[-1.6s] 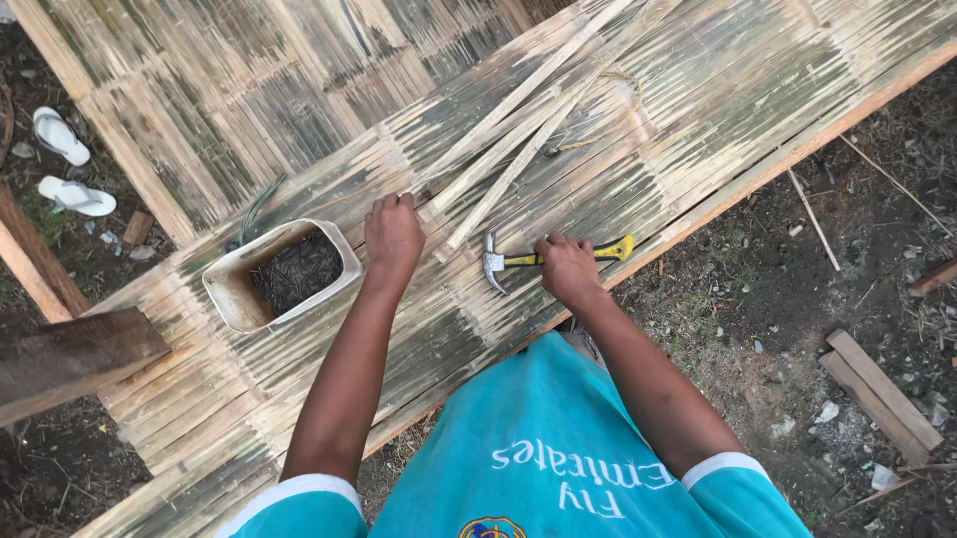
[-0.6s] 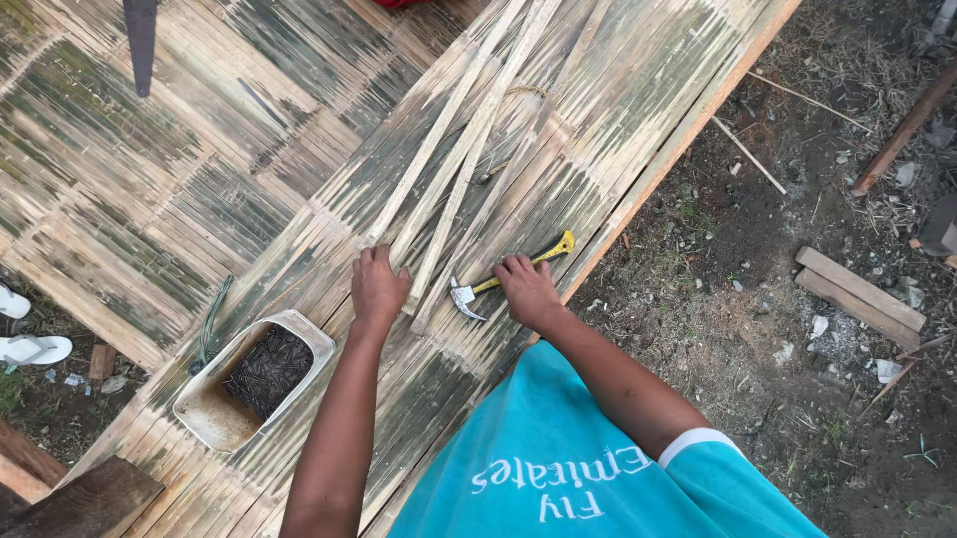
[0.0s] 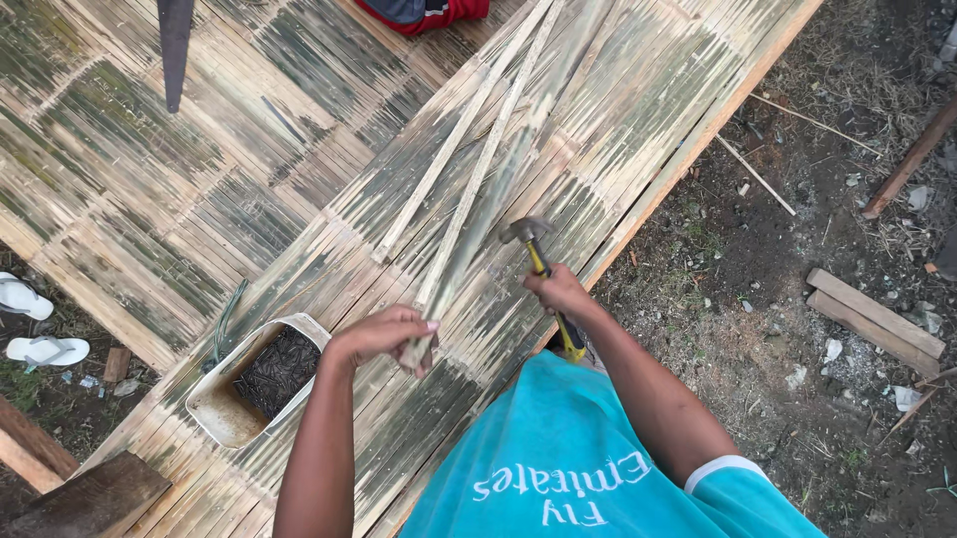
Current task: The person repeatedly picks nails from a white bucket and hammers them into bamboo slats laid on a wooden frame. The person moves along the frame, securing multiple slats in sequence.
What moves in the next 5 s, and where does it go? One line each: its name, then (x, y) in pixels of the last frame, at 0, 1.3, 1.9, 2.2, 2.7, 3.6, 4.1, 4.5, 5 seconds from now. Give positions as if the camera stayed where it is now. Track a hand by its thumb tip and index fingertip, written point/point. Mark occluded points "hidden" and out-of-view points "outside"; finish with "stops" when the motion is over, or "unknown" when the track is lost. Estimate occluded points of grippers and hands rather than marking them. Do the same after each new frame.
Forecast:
yellow and black claw hammer: (547, 281) (568, 267) (703, 247) (789, 225) (839, 164) (825, 71) (833, 46) (862, 35) outside
white plastic bucket of nails: (260, 380) (317, 359) (699, 144) (701, 108) (691, 31) (647, 74) (674, 41) stops
long greenish bamboo slat: (516, 157) (506, 69) stops
left hand: (431, 325)/(428, 345) (351, 365)/(351, 350) (677, 200)/(678, 196) (688, 151)/(689, 150) (700, 73)/(698, 72) (648, 85)/(639, 85) (694, 22)/(686, 25) (801, 79)/(809, 62) (812, 36)/(814, 26)
right hand: (520, 281)/(525, 283) (541, 262)/(541, 260) (678, 230)/(678, 228) (759, 215)/(759, 216) (802, 160)/(804, 164) (796, 62)/(803, 62) (799, 42)/(805, 43) (826, 46)/(835, 48) (912, 18)/(904, 13)

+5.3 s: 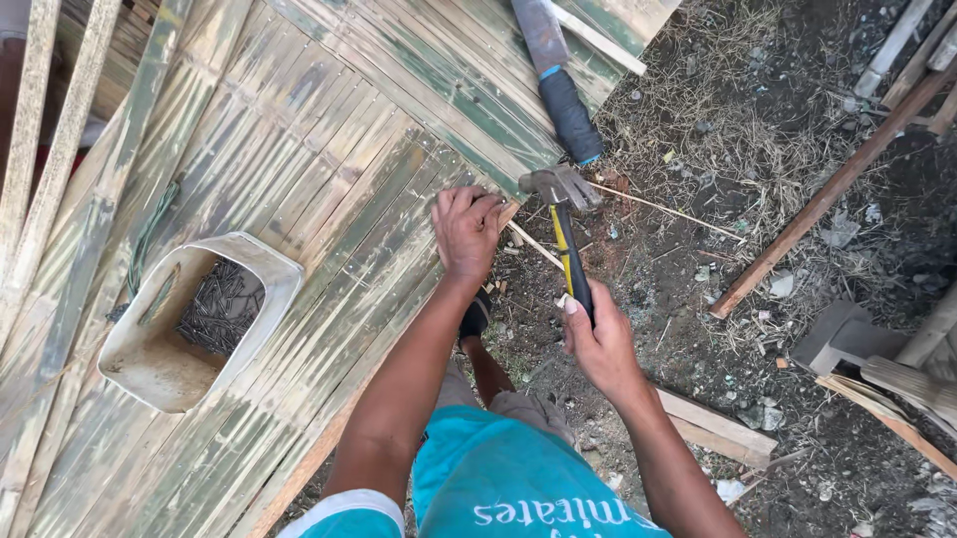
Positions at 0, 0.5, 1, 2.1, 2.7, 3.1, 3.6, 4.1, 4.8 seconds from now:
yellow and black claw hammer: (568, 247) (572, 261) (546, 242) (495, 306) (459, 309) (472, 323) (452, 312) (479, 310) (452, 314)
left hand: (497, 206)/(498, 198) (496, 209)/(492, 187) (484, 208)/(479, 180) (264, 273)/(258, 264) (366, 314)/(367, 305) (393, 292)/(393, 281) (404, 275)/(405, 266) (389, 287)/(384, 254) (251, 280)/(239, 267)
right hand: (569, 308)/(569, 293) (571, 301)/(576, 300) (555, 284)/(565, 286) (524, 338)/(535, 331) (478, 344)/(493, 335) (486, 357)/(499, 357) (469, 349)/(481, 341) (482, 362)/(488, 361) (474, 350)/(488, 346)

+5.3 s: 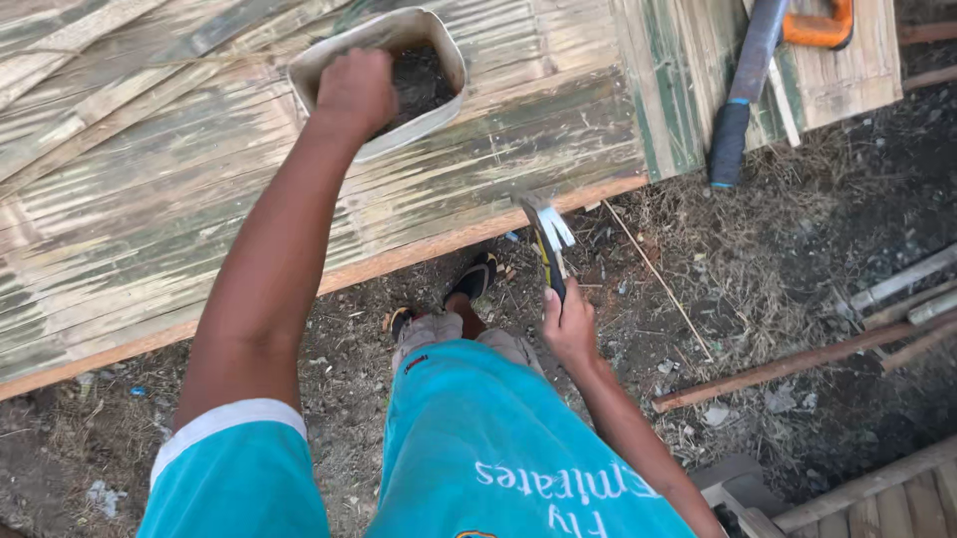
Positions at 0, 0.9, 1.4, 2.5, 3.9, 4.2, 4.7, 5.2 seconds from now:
yellow and black claw hammer: (552, 262) (454, 261) (439, 248) (455, 294) (407, 286) (389, 298) (360, 319) (386, 311)
white plastic bucket of nails: (380, 82) (377, 60) (377, 60) (259, 149) (178, 127) stops
left hand: (384, 86)/(383, 77) (413, 209)/(415, 202) (415, 210)/(415, 204) (286, 169)/(253, 222) (211, 163)/(202, 152) (313, 261)/(316, 243) (318, 253)/(324, 250) (270, 287)/(255, 256)
right hand: (549, 281)/(555, 280) (458, 290)/(474, 297) (445, 295)/(461, 305) (461, 315)/(473, 318) (401, 334)/(412, 346) (394, 329)/(412, 335) (356, 370)/(373, 363) (393, 346)/(412, 351)

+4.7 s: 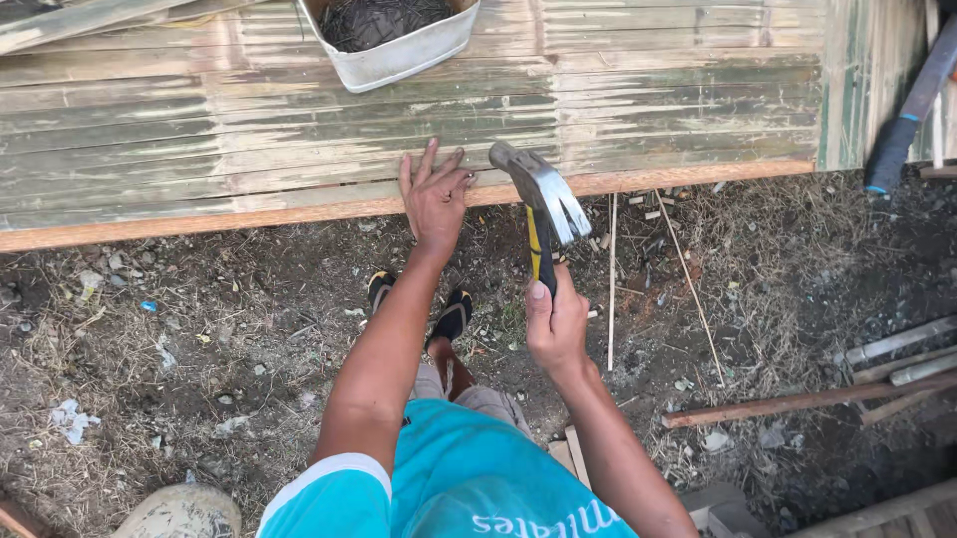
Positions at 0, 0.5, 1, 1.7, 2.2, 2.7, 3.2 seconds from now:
yellow and black claw hammer: (541, 239) (521, 250) (497, 221) (499, 221) (516, 255) (487, 251) (374, 251)
left hand: (464, 183)/(470, 182) (407, 205)/(405, 170) (410, 200)/(410, 179) (420, 182)/(419, 168) (417, 70)/(415, 45) (388, 40)/(371, 23) (289, 177)/(294, 167)
right hand: (534, 284)/(532, 286) (526, 284)/(532, 295) (489, 262)/(495, 271) (490, 265)/(500, 278) (514, 293)/(518, 291) (485, 285)/(496, 290) (380, 288)/(397, 295)

